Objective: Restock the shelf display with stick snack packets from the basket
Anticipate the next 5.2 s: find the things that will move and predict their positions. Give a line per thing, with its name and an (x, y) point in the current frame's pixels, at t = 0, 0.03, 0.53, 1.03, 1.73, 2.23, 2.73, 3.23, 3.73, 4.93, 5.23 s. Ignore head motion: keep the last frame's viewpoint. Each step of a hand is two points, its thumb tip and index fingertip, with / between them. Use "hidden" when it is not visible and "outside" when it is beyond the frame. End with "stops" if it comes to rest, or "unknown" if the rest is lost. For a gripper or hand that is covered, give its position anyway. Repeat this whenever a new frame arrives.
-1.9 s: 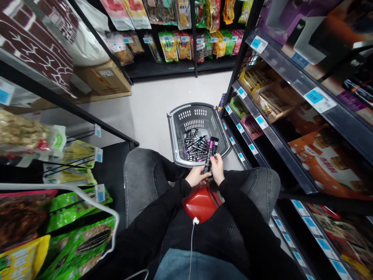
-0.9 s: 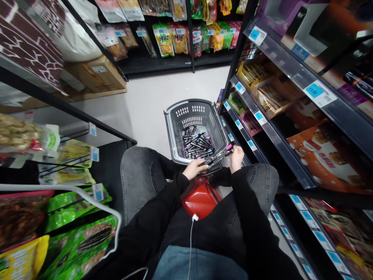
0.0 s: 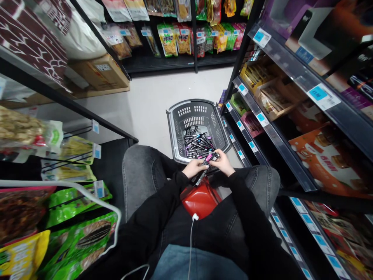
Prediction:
bunch of black and pink stick packets: (205, 168) (204, 169) (212, 158) (206, 150) hidden hidden hidden hidden hidden hidden hidden
bunch of black and pink stick packets: hidden hidden hidden hidden outside outside (309, 99) (210, 151) (210, 157) (204, 162) (200, 159)
left hand: (209, 168)/(207, 169) (209, 167)/(207, 169) (207, 167)/(207, 165) (194, 152)/(194, 150) (202, 159)/(202, 159) (200, 160)/(201, 160) (203, 156)/(205, 153) (204, 161)/(202, 153) (204, 162)/(203, 156) (201, 155)/(200, 158) (202, 156)/(200, 157)
right hand: (210, 161)/(214, 155) (210, 160)/(214, 156) (225, 148)/(226, 150) (237, 140)/(237, 139) outside (366, 90)/outside (305, 104)/(303, 110) (218, 150)/(219, 148) (222, 149)/(223, 150) (204, 160)/(203, 156) (202, 160)/(201, 154)

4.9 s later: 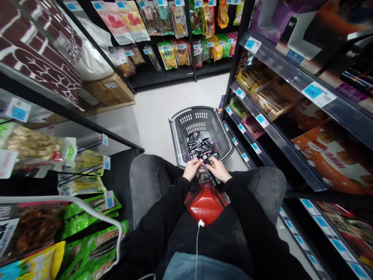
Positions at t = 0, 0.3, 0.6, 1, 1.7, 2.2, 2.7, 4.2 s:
bunch of black and pink stick packets: (207, 166) (203, 164) (204, 165) (204, 168) (199, 165) (199, 163) (197, 160) (203, 161)
left hand: (204, 160)/(203, 163) (205, 161)/(203, 162) (206, 162)/(201, 167) (205, 161)/(204, 163) (196, 155)/(196, 158) (194, 154)/(193, 157) (186, 153)/(187, 154) (195, 159)/(193, 159)
right hand: (207, 165)/(207, 161) (205, 164)/(204, 159) (206, 164)/(205, 162) (205, 164)/(206, 165) (204, 167)/(204, 166) (210, 172)/(208, 164) (213, 168)/(208, 165) (217, 162)/(218, 163)

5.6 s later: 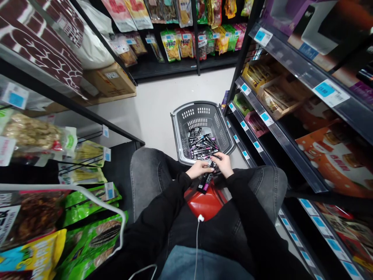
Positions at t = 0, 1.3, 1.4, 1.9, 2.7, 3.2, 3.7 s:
bunch of black and pink stick packets: (208, 176) (214, 168) (216, 168) (219, 168) (224, 160) (212, 153) (212, 152)
left hand: (214, 171)/(213, 172) (214, 177)/(215, 173) (214, 178)/(217, 174) (210, 189)/(220, 172) (212, 174)/(213, 167) (198, 151)/(196, 151) (196, 150)/(196, 149)
right hand: (211, 157)/(213, 158) (220, 151)/(219, 154) (224, 149)/(222, 153) (227, 148)/(226, 151) (235, 145)/(232, 148) (231, 148)/(230, 152) (231, 147)/(230, 151)

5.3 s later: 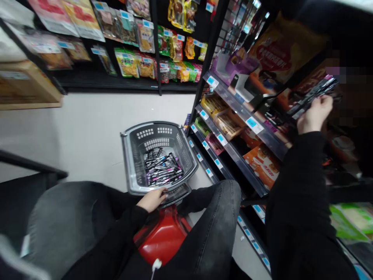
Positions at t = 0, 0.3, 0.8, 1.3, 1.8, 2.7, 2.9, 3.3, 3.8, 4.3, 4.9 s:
bunch of black and pink stick packets: (314, 96) (199, 168) (173, 184) (178, 186) (177, 185) (176, 180) (175, 180) (173, 179) (173, 180) (184, 186) (173, 187)
left hand: (168, 192)/(170, 190) (168, 182)/(174, 179) (170, 187)/(166, 177) (169, 184)/(165, 184) (169, 187)/(170, 180) (166, 180)/(165, 179) (164, 179)/(163, 180) (163, 178)/(162, 180) (164, 182)/(160, 178) (168, 197)/(173, 195) (177, 193)/(176, 193)
right hand: (315, 96)/(309, 91) (201, 163)/(198, 162) (180, 192)/(178, 182) (189, 185)/(187, 181) (189, 184)/(187, 181) (191, 174)/(189, 174) (187, 178)/(187, 176) (187, 173)/(188, 176) (188, 175)/(193, 170) (199, 169)/(197, 167) (179, 178)/(180, 177)

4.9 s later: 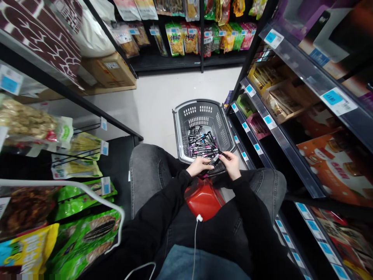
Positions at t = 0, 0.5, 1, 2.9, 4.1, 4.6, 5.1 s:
bunch of black and pink stick packets: (212, 163) (216, 170) (221, 168) hidden hidden hidden hidden
bunch of black and pink stick packets: hidden hidden hidden (301, 114) (220, 160) (218, 159) (216, 172)
left hand: (216, 168)/(214, 168) (215, 178)/(215, 174) (211, 186)/(220, 173) (206, 154)/(210, 156) (211, 160)/(212, 159) (210, 158)/(207, 155) (215, 169)/(210, 173)
right hand: (219, 155)/(219, 154) (228, 151)/(227, 154) (233, 150)/(232, 153) (270, 133)/(263, 133) (232, 155)/(232, 156) (233, 153)/(232, 152) (225, 159)/(225, 160)

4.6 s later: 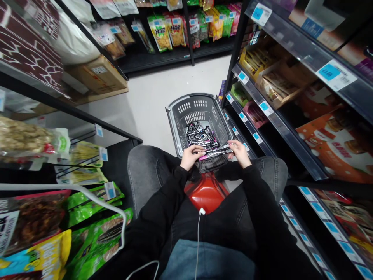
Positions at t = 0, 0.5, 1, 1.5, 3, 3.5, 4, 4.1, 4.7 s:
bunch of black and pink stick packets: (214, 152) (214, 166) (209, 168) (217, 165) hidden hidden hidden hidden hidden
bunch of black and pink stick packets: hidden hidden hidden hidden outside outside outside outside (211, 156)
left hand: (206, 153)/(203, 149) (213, 163)/(209, 168) (214, 164)/(208, 167) (210, 179)/(219, 165) (203, 152)/(203, 151) (205, 157)/(206, 156) (204, 158)/(205, 157) (205, 158)/(206, 157) (207, 157)/(206, 149)
right hand: (228, 144)/(229, 144) (221, 152)/(222, 153) (216, 151)/(215, 152) (226, 145)/(223, 149) outside unknown

